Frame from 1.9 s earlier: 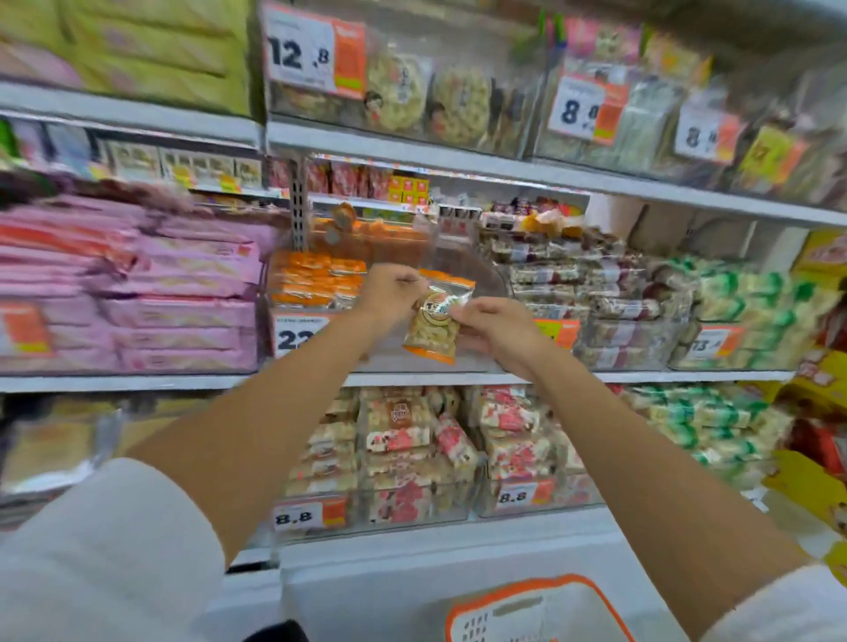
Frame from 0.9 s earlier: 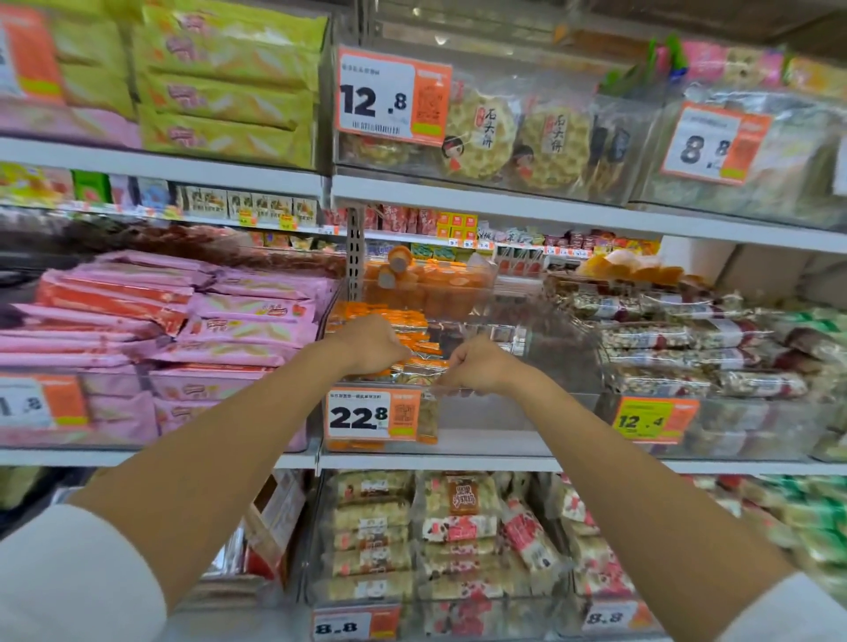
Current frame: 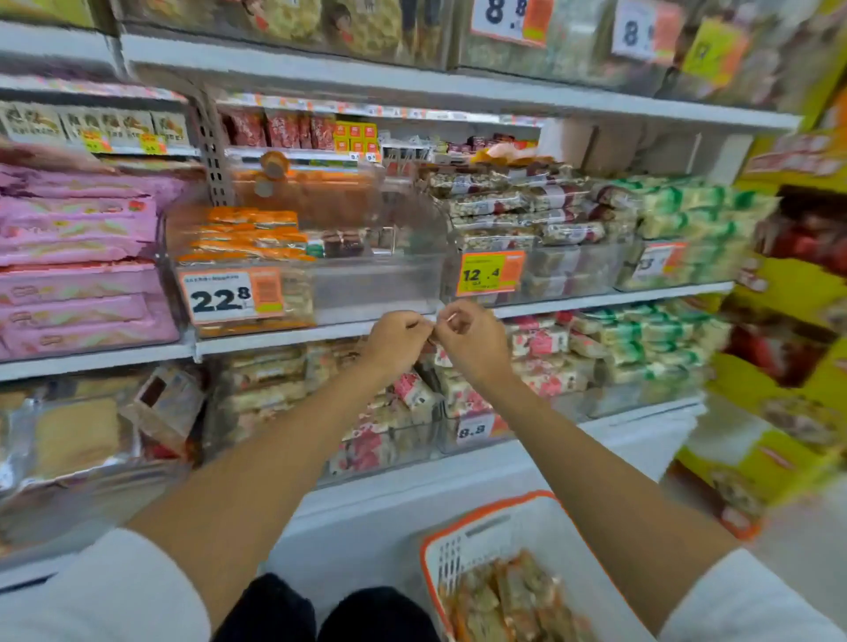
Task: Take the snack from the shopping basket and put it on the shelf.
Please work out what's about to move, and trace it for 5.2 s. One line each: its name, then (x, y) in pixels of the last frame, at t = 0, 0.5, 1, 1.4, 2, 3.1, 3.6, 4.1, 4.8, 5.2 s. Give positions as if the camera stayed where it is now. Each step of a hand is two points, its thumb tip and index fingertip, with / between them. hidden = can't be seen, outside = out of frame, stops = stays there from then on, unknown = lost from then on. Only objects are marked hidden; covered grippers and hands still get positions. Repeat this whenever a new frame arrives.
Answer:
orange-edged clear snack packet: hidden hidden hidden outside (484, 539) (333, 243) (291, 239) (293, 286) stops
left hand: (424, 329)/(428, 351) (503, 534)/(499, 546) (473, 589)/(476, 597) (455, 576)/(463, 582) (469, 550)/(475, 535) (323, 233)/(317, 231) (280, 224)/(271, 228) (271, 259)/(256, 256) (268, 252)/(267, 257) (278, 202)/(285, 217)
right hand: (438, 325)/(440, 327) (524, 542)/(524, 544) outside outside/(491, 635) (492, 514)/(490, 531) (348, 238)/(361, 237) (307, 244)/(315, 226) (297, 271)/(308, 255) (284, 271)/(296, 264) (328, 218)/(329, 226)

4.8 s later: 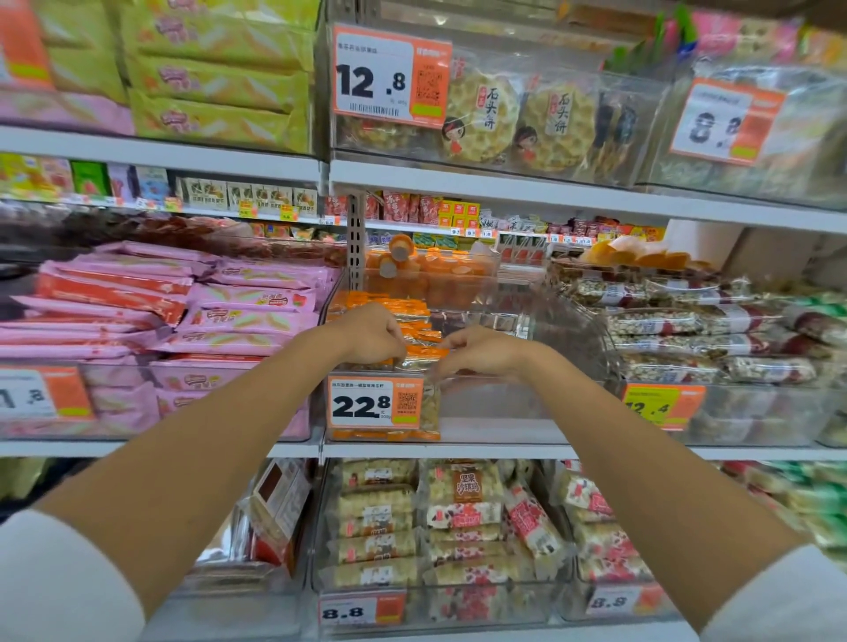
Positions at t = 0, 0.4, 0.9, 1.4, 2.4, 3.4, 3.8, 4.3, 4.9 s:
orange-edged clear snack packet: hidden hidden hidden hidden outside (584, 529) (504, 383) (434, 354) (424, 395)
left hand: (410, 354)/(407, 360) (438, 313)/(442, 329) (599, 568)/(609, 597) outside outside (570, 529)/(560, 520) (493, 369)/(491, 360) (430, 334)/(425, 337) (416, 364)/(415, 355)
right hand: (424, 379)/(435, 370) (484, 331)/(482, 340) (630, 577)/(634, 604) outside outside (607, 544)/(603, 532) (526, 383)/(528, 374) (446, 351)/(452, 347) (439, 380)/(442, 366)

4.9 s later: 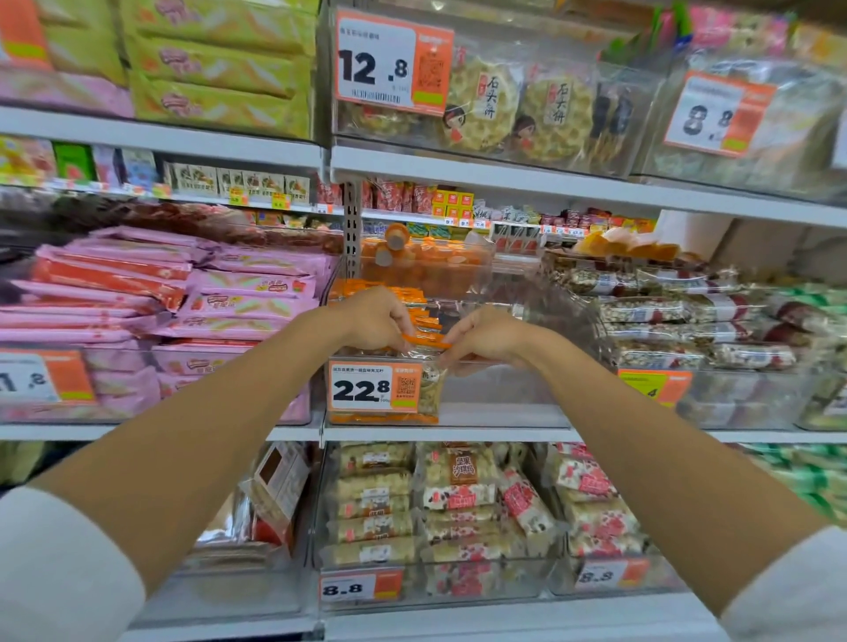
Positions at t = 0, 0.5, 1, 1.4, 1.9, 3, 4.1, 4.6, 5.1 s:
orange-edged clear snack packet: hidden hidden hidden hidden hidden hidden outside outside (550, 512)
left hand: (414, 350)/(413, 341) (413, 344)/(410, 354) (392, 320)/(400, 323) (401, 323)/(404, 328) (431, 310)/(437, 328) outside outside outside (555, 478)/(543, 503)
right hand: (437, 366)/(439, 352) (433, 354)/(438, 367) (431, 308)/(433, 337) (434, 314)/(435, 373) (483, 321)/(472, 339) outside outside outside (586, 467)/(594, 516)

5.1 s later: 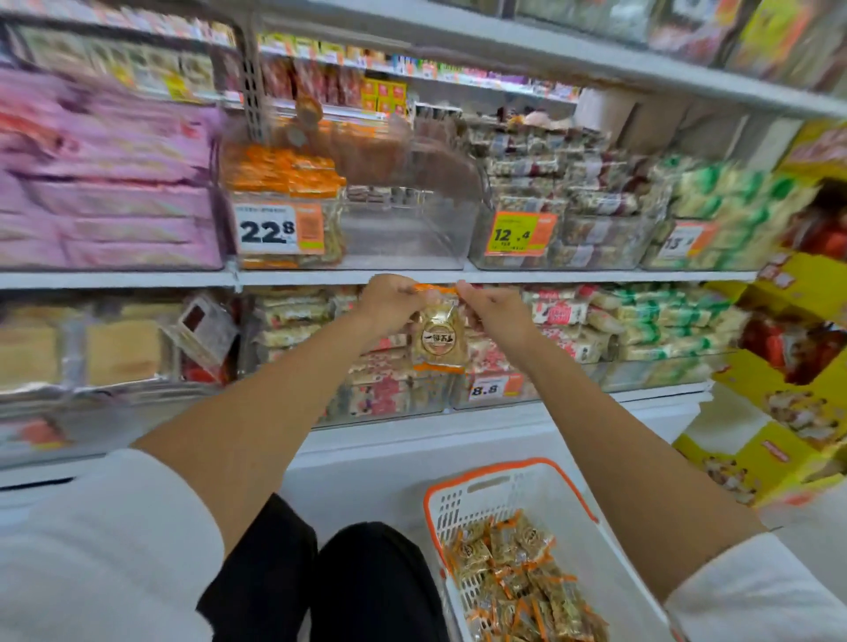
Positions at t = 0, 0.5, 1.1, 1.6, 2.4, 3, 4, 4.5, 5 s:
orange-edged clear snack packet: (438, 330) (390, 158) (321, 194) (324, 231) (331, 241) (331, 241) hidden hidden hidden
left hand: (436, 293)/(425, 311) (335, 173)/(335, 168) (304, 143)/(309, 142) (301, 186)/(301, 184) (303, 163)/(306, 161) (299, 178)/(305, 170) (469, 329)/(481, 342) (497, 499)/(496, 509) (470, 532)/(477, 541)
right hand: (460, 283)/(465, 320) (409, 156)/(408, 154) (322, 182)/(324, 183) (324, 196)/(340, 205) (368, 136)/(365, 197) (346, 140)/(351, 214) (485, 330)/(483, 344) (514, 517)/(511, 524) (483, 635)/(483, 605)

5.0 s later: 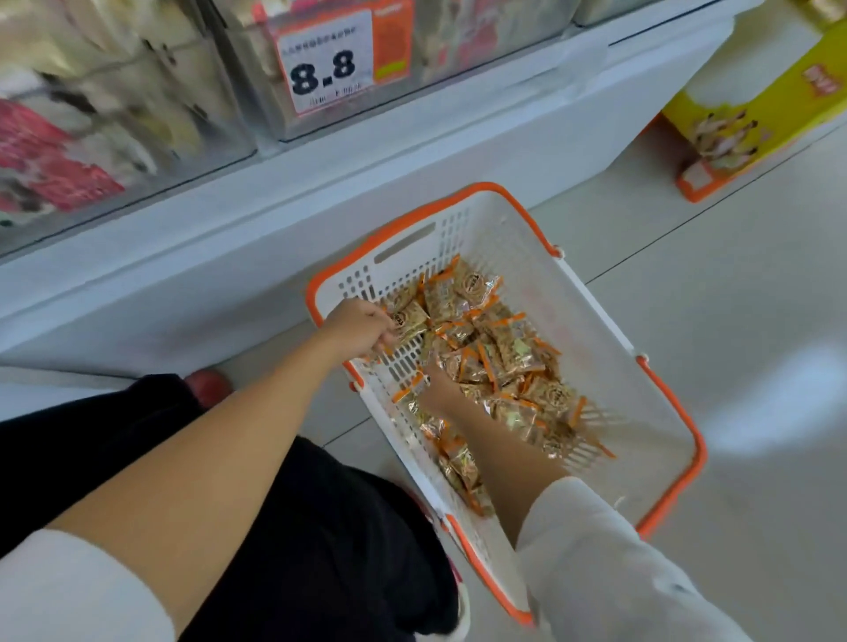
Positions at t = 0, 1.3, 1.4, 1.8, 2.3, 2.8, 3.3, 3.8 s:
left hand: (384, 322)/(395, 332) outside outside unknown
right hand: (426, 399)/(423, 367) outside unknown

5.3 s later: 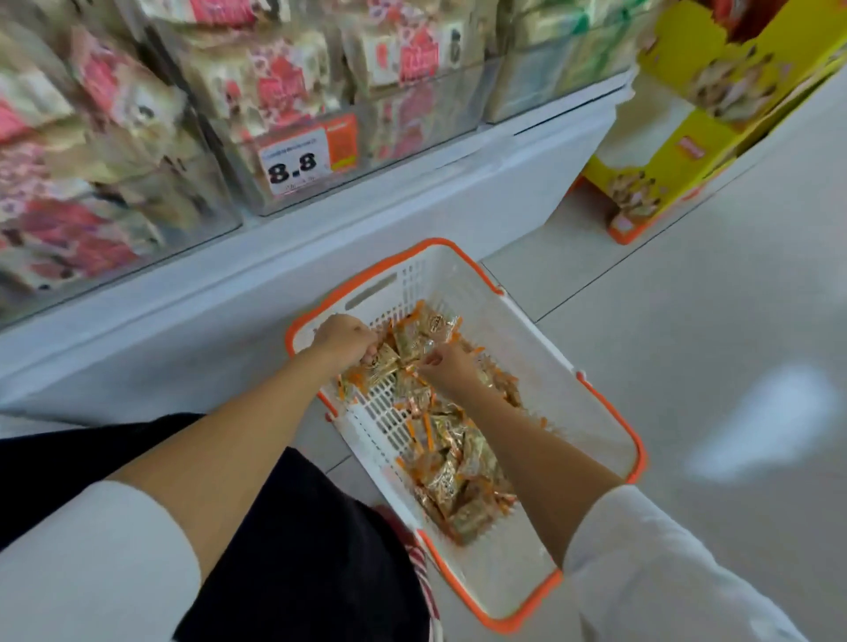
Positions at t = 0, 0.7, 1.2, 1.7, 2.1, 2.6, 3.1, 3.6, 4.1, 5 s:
orange-edged clear snack packet: hidden (411, 352) (382, 307) (226, 71) outside hidden outside outside outside outside
left hand: (373, 337)/(374, 353) (361, 334)/(367, 342) (348, 292)/(354, 280) (242, 84)/(226, 94) outside unknown
right hand: (423, 368)/(427, 376) (414, 378)/(405, 350) (399, 309)/(398, 313) outside/(267, 78) outside unknown

